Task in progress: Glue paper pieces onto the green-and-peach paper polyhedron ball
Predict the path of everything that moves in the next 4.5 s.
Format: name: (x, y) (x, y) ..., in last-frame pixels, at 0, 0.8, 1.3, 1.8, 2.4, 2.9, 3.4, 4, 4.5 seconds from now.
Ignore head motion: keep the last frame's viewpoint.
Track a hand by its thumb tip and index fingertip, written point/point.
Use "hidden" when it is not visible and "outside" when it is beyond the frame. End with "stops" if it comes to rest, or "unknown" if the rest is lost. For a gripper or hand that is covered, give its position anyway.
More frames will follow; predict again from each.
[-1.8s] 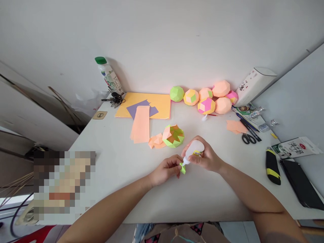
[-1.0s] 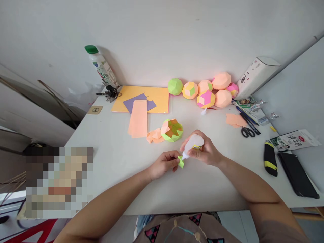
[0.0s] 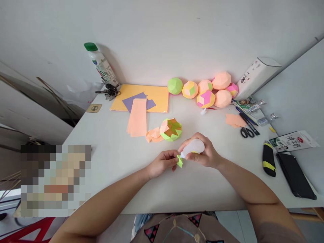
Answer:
white glue bottle: (193, 148) (192, 144) (192, 144) (196, 121) (180, 121) (179, 121) (188, 123) (199, 149) (200, 149)
green-and-peach paper ball: (171, 130) (171, 130) (171, 130) (171, 130) (169, 131) (171, 130) (173, 130) (188, 153) (189, 162)
folded green paper piece: (180, 161) (179, 161) (179, 160) (176, 152) (164, 140) (166, 141) (164, 141) (175, 158) (183, 173)
left hand: (180, 159)/(179, 163) (180, 159)/(177, 163) (180, 158)/(178, 162) (175, 151)/(175, 156) (163, 144)/(168, 143) (164, 145)/(170, 143) (162, 142)/(169, 141) (172, 160)/(176, 163) (183, 172)/(186, 178)
right hand: (185, 157)/(192, 149) (184, 152)/(191, 146) (185, 152)/(190, 145) (198, 111)/(195, 116) (172, 124)/(177, 117) (172, 125)/(177, 118) (184, 108)/(183, 119) (187, 141)/(194, 151) (192, 135)/(195, 152)

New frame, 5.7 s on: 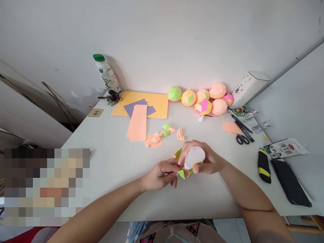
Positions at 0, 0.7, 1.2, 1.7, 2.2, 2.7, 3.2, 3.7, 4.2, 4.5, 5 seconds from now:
white glue bottle: (194, 157) (192, 155) (195, 156) (197, 154) (203, 154) (210, 129) (204, 134) (206, 131) stops
green-and-peach paper ball: (184, 164) (186, 166) (187, 168) (187, 168) (189, 169) (189, 163) (187, 160) (185, 156) (184, 158) stops
folded green paper piece: (181, 173) (178, 170) (178, 171) (178, 172) (178, 172) (177, 168) (176, 166) (177, 163) (195, 141) (192, 147) (191, 148)
left hand: (178, 174)/(187, 177) (177, 172)/(182, 172) (177, 172)/(182, 172) (177, 174)/(182, 174) (177, 174)/(182, 176) (177, 170)/(180, 172) (175, 167)/(178, 170) (176, 164)/(181, 166) (175, 162)/(177, 164) (172, 155)/(169, 156) (167, 150)/(173, 152)
right hand: (193, 172)/(184, 162) (197, 170)/(189, 159) (196, 172)/(188, 160) (195, 168)/(188, 157) (201, 162)/(191, 156) (202, 131)/(206, 126) (198, 142)/(197, 141) (180, 170)/(180, 167) (197, 142)/(193, 142) (196, 150)/(191, 150) (194, 150)/(196, 155)

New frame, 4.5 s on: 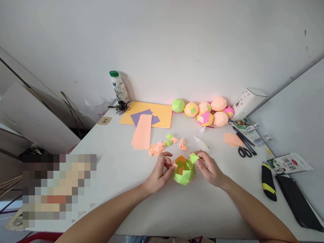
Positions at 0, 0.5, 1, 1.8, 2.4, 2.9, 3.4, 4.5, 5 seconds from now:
folded green paper piece: (194, 158) (193, 159) (186, 173) (192, 169) (186, 176) stops
left hand: (174, 165)/(171, 166) (170, 160)/(174, 163) (172, 161)/(187, 163) (172, 169)/(179, 157) (173, 166)/(177, 157) (174, 168)/(177, 157) (174, 168)/(177, 157) (176, 169)/(176, 157) (176, 170)/(176, 156)
right hand: (198, 161)/(193, 161) (195, 161)/(197, 166) (191, 176)/(189, 179) (191, 173)/(192, 168) (185, 177)/(187, 176) stops

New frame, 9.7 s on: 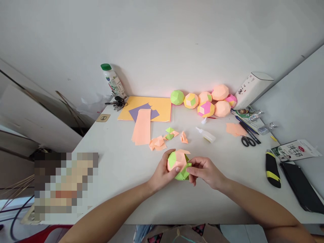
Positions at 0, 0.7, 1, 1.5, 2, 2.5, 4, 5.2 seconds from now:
left hand: (181, 166)/(176, 151) (183, 169)/(177, 155) (183, 169)/(177, 155) (183, 170)/(179, 156) (183, 182)/(179, 149) (184, 180)/(179, 151) (186, 180)/(181, 152) (186, 178)/(179, 150)
right hand: (187, 168)/(188, 171) (184, 174)/(187, 177) (183, 174)/(187, 177) (184, 173)/(187, 178) (188, 171)/(183, 161) (187, 172)/(187, 173) (188, 176)/(183, 169) (189, 164)/(189, 169)

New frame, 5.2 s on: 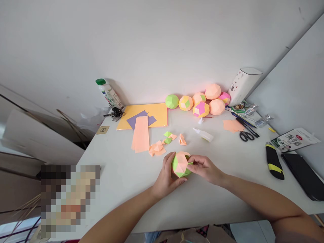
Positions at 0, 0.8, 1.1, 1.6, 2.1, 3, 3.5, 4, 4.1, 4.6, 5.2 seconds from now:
white glue bottle: (205, 136) (205, 136) (205, 136) (205, 136) (205, 136) (207, 140) (196, 150) (194, 152) (194, 152) (194, 153) (195, 155)
right hand: (187, 165)/(188, 170) (186, 172)/(191, 181) (187, 167)/(187, 174) (188, 172)/(179, 168) (195, 145)/(192, 148) (207, 144)/(207, 134) (191, 157)/(193, 148) (188, 161)/(190, 150) (188, 161)/(190, 150) (187, 162)/(190, 151) (187, 165)/(190, 156)

